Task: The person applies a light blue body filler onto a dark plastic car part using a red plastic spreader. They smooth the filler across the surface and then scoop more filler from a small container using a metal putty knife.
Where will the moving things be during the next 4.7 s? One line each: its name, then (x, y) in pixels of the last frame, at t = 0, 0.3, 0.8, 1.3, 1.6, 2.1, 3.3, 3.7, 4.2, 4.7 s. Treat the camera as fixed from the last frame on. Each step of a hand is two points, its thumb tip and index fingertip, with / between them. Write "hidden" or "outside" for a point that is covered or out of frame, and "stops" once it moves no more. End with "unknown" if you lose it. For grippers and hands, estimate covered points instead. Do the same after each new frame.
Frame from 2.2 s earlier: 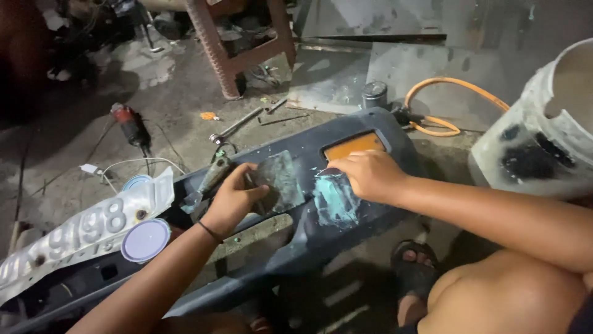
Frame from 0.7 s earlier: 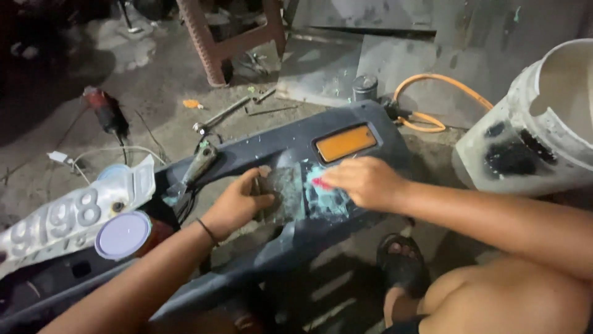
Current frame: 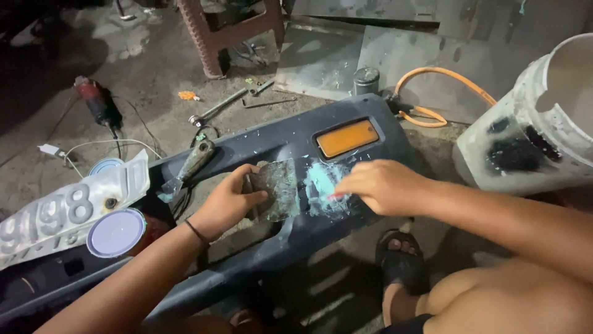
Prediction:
red plastic spreader: (337, 195) (318, 174) (343, 213) (338, 136) (326, 149) (325, 153) (325, 161) (341, 207) (323, 162) (349, 195)
wide metal scraper plate: (273, 190) (273, 186) (273, 185) (279, 152) (282, 141) (279, 130) (265, 154) (269, 164) (280, 172) (278, 174)
left hand: (265, 192)/(263, 175) (264, 190)/(263, 173) (263, 187)/(263, 170) (268, 159)/(265, 147) (274, 150)/(269, 136) (267, 139)/(262, 124) (257, 161)/(251, 141) (261, 166)/(257, 150) (277, 180)/(269, 160) (275, 181)/(268, 165)
right hand: (358, 187)/(337, 196) (336, 171)/(321, 172) (358, 200)/(344, 208) (343, 148)/(335, 126) (330, 160)/(317, 144) (337, 164)/(318, 155) (344, 162)/(327, 160) (356, 210)/(341, 209) (342, 161)/(324, 163) (364, 192)/(351, 198)

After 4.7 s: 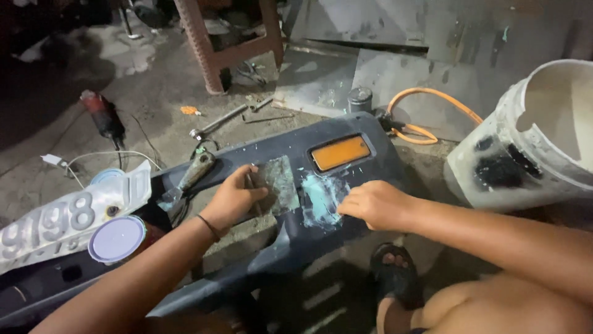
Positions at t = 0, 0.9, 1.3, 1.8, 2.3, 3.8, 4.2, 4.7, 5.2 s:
red plastic spreader: (343, 208) (332, 223) (315, 181) (335, 222) (371, 143) (303, 144) (287, 149) (328, 153) (359, 155)
wide metal scraper plate: (274, 186) (276, 180) (274, 178) (271, 176) (277, 161) (254, 150) (238, 166) (277, 176) (294, 189)
left hand: (271, 194)/(265, 179) (268, 183)/(265, 172) (264, 181)/(262, 169) (261, 178)/(261, 166) (266, 167)/(262, 152) (239, 167)/(223, 142) (225, 183)/(221, 156) (260, 195)/(251, 174) (281, 198)/(282, 183)
right hand: (357, 206)/(345, 211) (348, 222)/(335, 223) (334, 181)/(318, 181) (348, 222)/(337, 227) (375, 146)/(381, 122) (309, 156)/(293, 131) (316, 159)/(279, 140) (342, 200)/(353, 199) (364, 149)/(368, 129)

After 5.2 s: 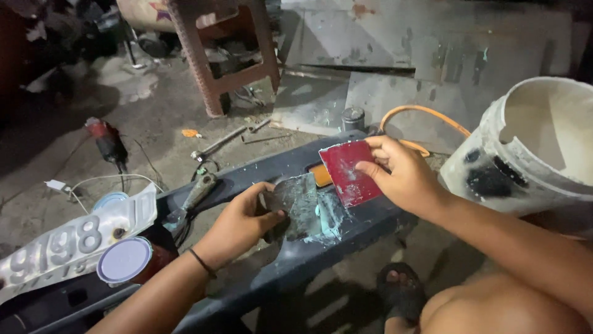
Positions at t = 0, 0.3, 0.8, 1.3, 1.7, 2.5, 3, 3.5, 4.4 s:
red plastic spreader: (353, 172) (338, 187) (321, 208) (331, 225) (333, 189) (346, 219) (327, 194) (325, 217) (327, 216)
wide metal scraper plate: (294, 206) (297, 203) (284, 189) (260, 181) (268, 206) (277, 195) (278, 192) (273, 192) (273, 192)
left hand: (282, 215)/(282, 201) (287, 207)/(288, 195) (279, 197)/(276, 182) (251, 188)/(251, 174) (258, 214)/(256, 207) (266, 201)/(265, 196) (269, 201)/(272, 188) (262, 198)/(266, 188) (262, 196)/(264, 184)
right hand: (357, 166)/(360, 147) (348, 178)/(340, 168) (331, 202)/(321, 200) (343, 244)/(323, 236) (344, 193)/(330, 185) (335, 235)/(345, 237) (325, 207)/(319, 203) (338, 211)/(328, 213) (346, 216)/(331, 212)

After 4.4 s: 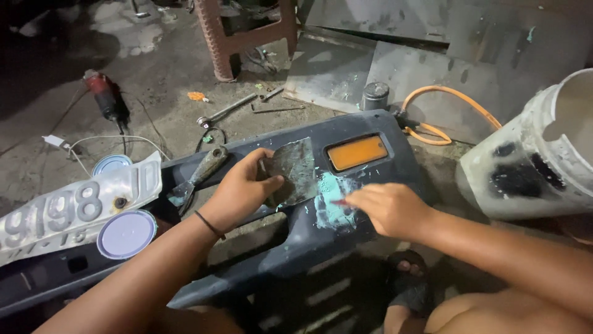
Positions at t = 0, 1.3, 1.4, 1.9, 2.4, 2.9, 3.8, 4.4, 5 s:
red plastic spreader: (343, 202) (350, 161) (352, 158) (342, 166) (379, 150) (347, 184) (347, 228) (330, 189) (343, 221)
wide metal scraper plate: (290, 173) (299, 157) (297, 158) (295, 160) (297, 171) (305, 186) (283, 166) (280, 168) (275, 175)
left hand: (278, 177)/(280, 164) (287, 166)/(283, 153) (284, 168)/(280, 155) (283, 167)/(279, 155) (290, 179)/(287, 163) (297, 193)/(293, 176) (275, 171)/(267, 153) (270, 175)/(268, 161) (266, 182)/(262, 165)
right hand: (364, 204)/(347, 199) (363, 172)/(354, 150) (365, 171)/(356, 149) (359, 180)/(348, 165) (392, 146)/(384, 126) (352, 179)/(347, 162) (367, 228)/(359, 230) (348, 194)/(336, 190) (364, 221)/(351, 220)

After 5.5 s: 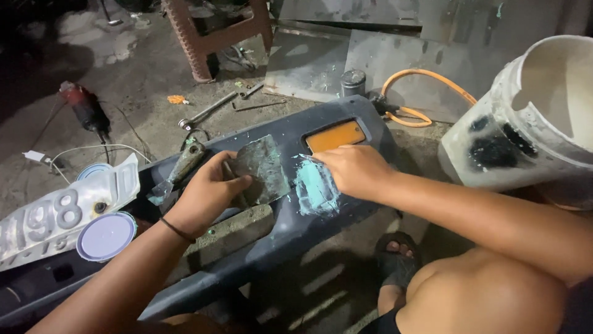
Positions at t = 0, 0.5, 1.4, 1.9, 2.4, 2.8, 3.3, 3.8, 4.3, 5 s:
red plastic spreader: (314, 159) (315, 195) (299, 158) (303, 166) (310, 170) (310, 174) (315, 180) (330, 200) (338, 140) (323, 140)
wide metal scraper plate: (258, 171) (268, 167) (261, 173) (261, 172) (264, 174) (264, 176) (263, 177) (262, 177) (264, 157) (273, 140)
left hand: (251, 178)/(245, 159) (257, 171)/(258, 161) (251, 179)/(251, 170) (253, 173)/(251, 167) (256, 177)/(254, 169) (256, 180)/(249, 162) (255, 179)/(247, 161) (255, 182)/(248, 163) (255, 164)/(254, 155) (264, 147)/(260, 137)
right hand: (328, 163)/(316, 157) (325, 199)/(315, 196) (323, 151)/(306, 155) (331, 154)/(310, 163) (328, 156)/(310, 164) (330, 161)/(311, 168) (331, 169)/(316, 177) (347, 191)/(331, 198) (350, 143)/(349, 127) (328, 150)/(325, 138)

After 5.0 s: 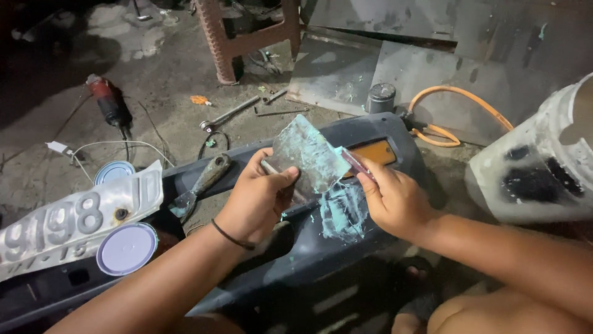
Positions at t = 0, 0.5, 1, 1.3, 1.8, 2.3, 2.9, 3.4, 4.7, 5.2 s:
red plastic spreader: (357, 164) (354, 168) (378, 160) (373, 185) (350, 200) (361, 217) (353, 186) (361, 173) (368, 186) (358, 175)
wide metal scraper plate: (305, 160) (307, 164) (297, 173) (307, 208) (311, 206) (290, 181) (297, 173) (298, 169) (300, 192) (303, 175)
left hand: (295, 168)/(290, 156) (292, 172)/(288, 160) (287, 183)/(281, 166) (301, 215)/(298, 194) (301, 210)/(296, 196) (283, 184)/(277, 168) (285, 181)/(270, 162) (283, 183)/(276, 163) (297, 198)/(288, 176) (289, 182)/(284, 168)
right hand: (362, 175)/(359, 161) (366, 184)/(356, 167) (389, 162)/(388, 143) (381, 174)/(377, 138) (354, 192)/(335, 171) (361, 208)/(342, 187) (360, 191)/(353, 182) (375, 177)/(376, 161) (378, 179)/(370, 157) (379, 180)/(368, 172)

